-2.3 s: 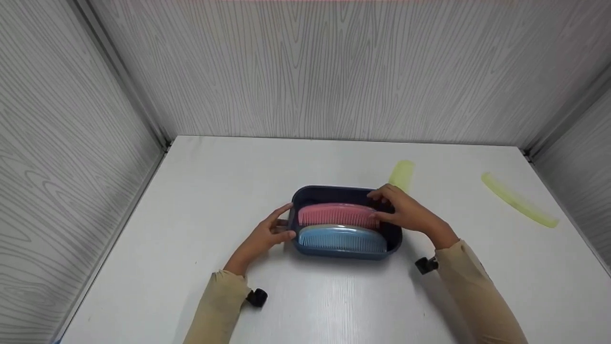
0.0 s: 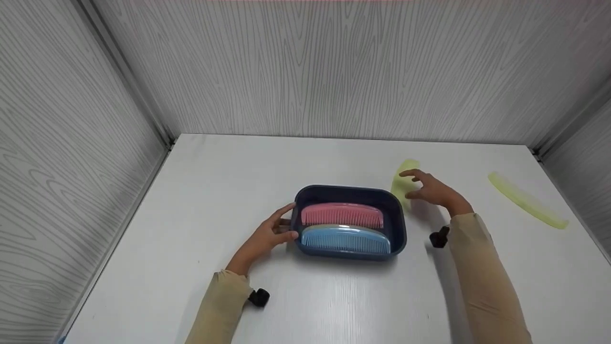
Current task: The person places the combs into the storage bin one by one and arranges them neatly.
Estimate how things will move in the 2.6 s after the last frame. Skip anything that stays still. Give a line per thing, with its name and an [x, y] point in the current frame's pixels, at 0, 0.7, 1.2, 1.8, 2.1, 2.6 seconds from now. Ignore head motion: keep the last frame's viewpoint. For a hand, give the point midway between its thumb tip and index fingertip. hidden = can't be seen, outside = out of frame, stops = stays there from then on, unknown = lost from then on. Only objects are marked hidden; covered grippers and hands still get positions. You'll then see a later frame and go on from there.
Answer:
right hand: [398, 181] [392, 188] [395, 193] [405, 197] stops

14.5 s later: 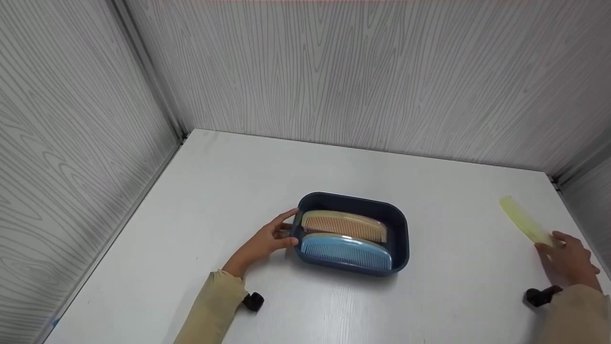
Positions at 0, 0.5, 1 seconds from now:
translucent yellow-green comb: [530, 226] [527, 226] [515, 221]
right hand: [542, 231] [539, 230] [527, 224]

